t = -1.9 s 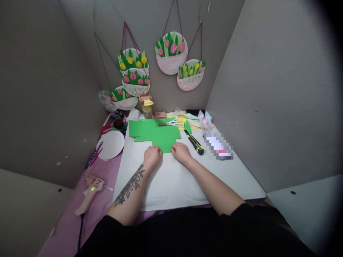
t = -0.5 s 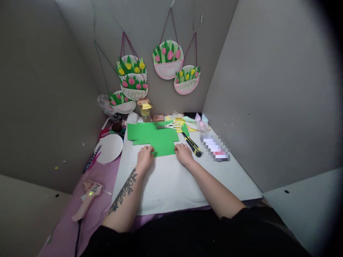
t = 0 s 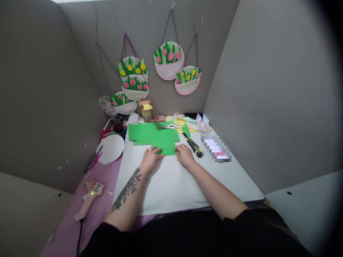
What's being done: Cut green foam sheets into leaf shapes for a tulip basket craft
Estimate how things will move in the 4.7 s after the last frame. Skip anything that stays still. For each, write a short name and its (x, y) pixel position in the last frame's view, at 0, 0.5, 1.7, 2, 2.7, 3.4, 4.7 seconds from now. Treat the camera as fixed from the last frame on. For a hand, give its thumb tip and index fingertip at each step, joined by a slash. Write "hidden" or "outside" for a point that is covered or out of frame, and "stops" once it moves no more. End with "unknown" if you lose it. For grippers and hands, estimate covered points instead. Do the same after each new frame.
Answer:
left hand: (160, 157)/(165, 156) (160, 157)/(165, 156) (150, 153)/(154, 150) (154, 154)/(157, 153) (167, 163)/(170, 155) (158, 156)/(158, 153) (170, 167)/(170, 156)
right hand: (177, 152)/(174, 151) (170, 159)/(167, 156) (182, 151)/(176, 149) (169, 160)/(165, 154) (176, 156)/(173, 155) stops

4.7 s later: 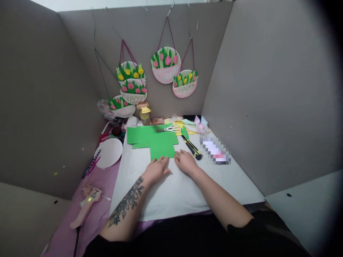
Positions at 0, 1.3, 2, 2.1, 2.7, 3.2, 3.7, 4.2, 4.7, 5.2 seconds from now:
left hand: (169, 170)/(169, 159) (158, 162)/(160, 161) (159, 160)/(159, 161) (159, 159)/(159, 160) (156, 159)/(155, 161) (153, 159)/(151, 160) (153, 160)/(156, 158) (159, 162)/(163, 159) (159, 159)/(158, 162) (151, 160)/(148, 160)
right hand: (176, 159)/(173, 158) (169, 160)/(169, 161) (170, 158)/(168, 159) (169, 158)/(167, 159) (169, 157)/(169, 159) (172, 156)/(172, 156) (174, 155)/(174, 155) (171, 157)/(169, 158) (168, 157)/(169, 159) (175, 155)/(175, 155)

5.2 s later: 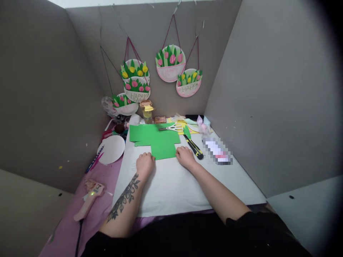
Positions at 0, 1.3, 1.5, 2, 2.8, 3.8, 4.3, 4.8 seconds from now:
black and yellow utility knife: (194, 148) (194, 148) (194, 148) (194, 148) (194, 148) (191, 143) (183, 149) (185, 150)
left hand: (153, 157)/(150, 158) (152, 163)/(156, 161) (156, 162)/(158, 161) (158, 164)/(161, 161) (151, 165)/(153, 163) (158, 156)/(156, 157) (159, 155)/(161, 157) (164, 158)/(169, 155)
right hand: (177, 154)/(177, 154) (176, 160)/(176, 156) (174, 160)/(173, 157) (170, 162)/(169, 157) (160, 167)/(160, 157) (190, 146)/(192, 140) (188, 152)/(182, 146) (190, 153)/(181, 149)

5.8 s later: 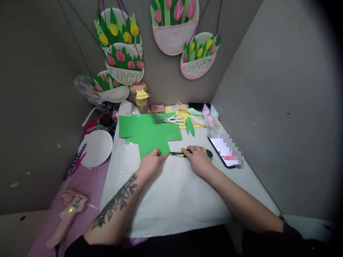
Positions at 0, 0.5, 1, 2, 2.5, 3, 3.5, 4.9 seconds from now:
left hand: (163, 159)/(166, 156) (163, 159)/(166, 156) (158, 156)/(158, 156) (161, 160)/(167, 155) (162, 159)/(166, 155) (162, 159)/(167, 155) (162, 159)/(167, 155) (158, 157)/(163, 153)

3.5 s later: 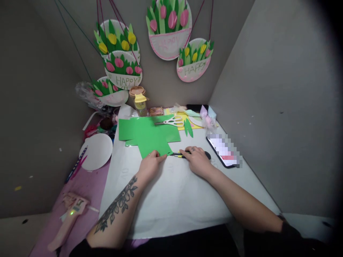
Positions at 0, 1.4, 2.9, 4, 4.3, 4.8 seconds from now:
black and yellow utility knife: (187, 155) (184, 158) (184, 150) (185, 152) (188, 146) (183, 152)
left hand: (161, 160)/(166, 157) (158, 158)/(163, 155) (157, 160)/(163, 156) (158, 160)/(162, 159) (154, 163)/(162, 158) (154, 164)/(162, 158)
right hand: (190, 158)/(180, 151) (187, 161)/(177, 153) (187, 154)/(176, 148) (188, 155)/(178, 148) (190, 148)/(181, 142) (187, 154)/(176, 148)

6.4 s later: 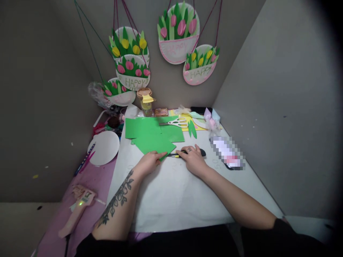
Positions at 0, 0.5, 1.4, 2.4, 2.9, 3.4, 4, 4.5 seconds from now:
black and yellow utility knife: (183, 154) (182, 156) (170, 168) (198, 144) (198, 147) (194, 149) stops
thin green strip: hidden hidden hidden hidden (171, 152) (179, 154) (165, 151) (156, 145)
left hand: (158, 161)/(166, 153) (158, 160)/(166, 154) (160, 159)/(166, 158) (163, 158)/(166, 154) (162, 157)/(161, 160) (168, 158)/(168, 162) (176, 153)/(174, 158) (164, 143)/(162, 149)
right hand: (187, 158)/(176, 152) (186, 160)/(174, 154) (174, 171)/(161, 166) (196, 141)/(195, 142) (197, 146)/(196, 139) (187, 149)/(186, 146) (179, 155)/(181, 156) unknown

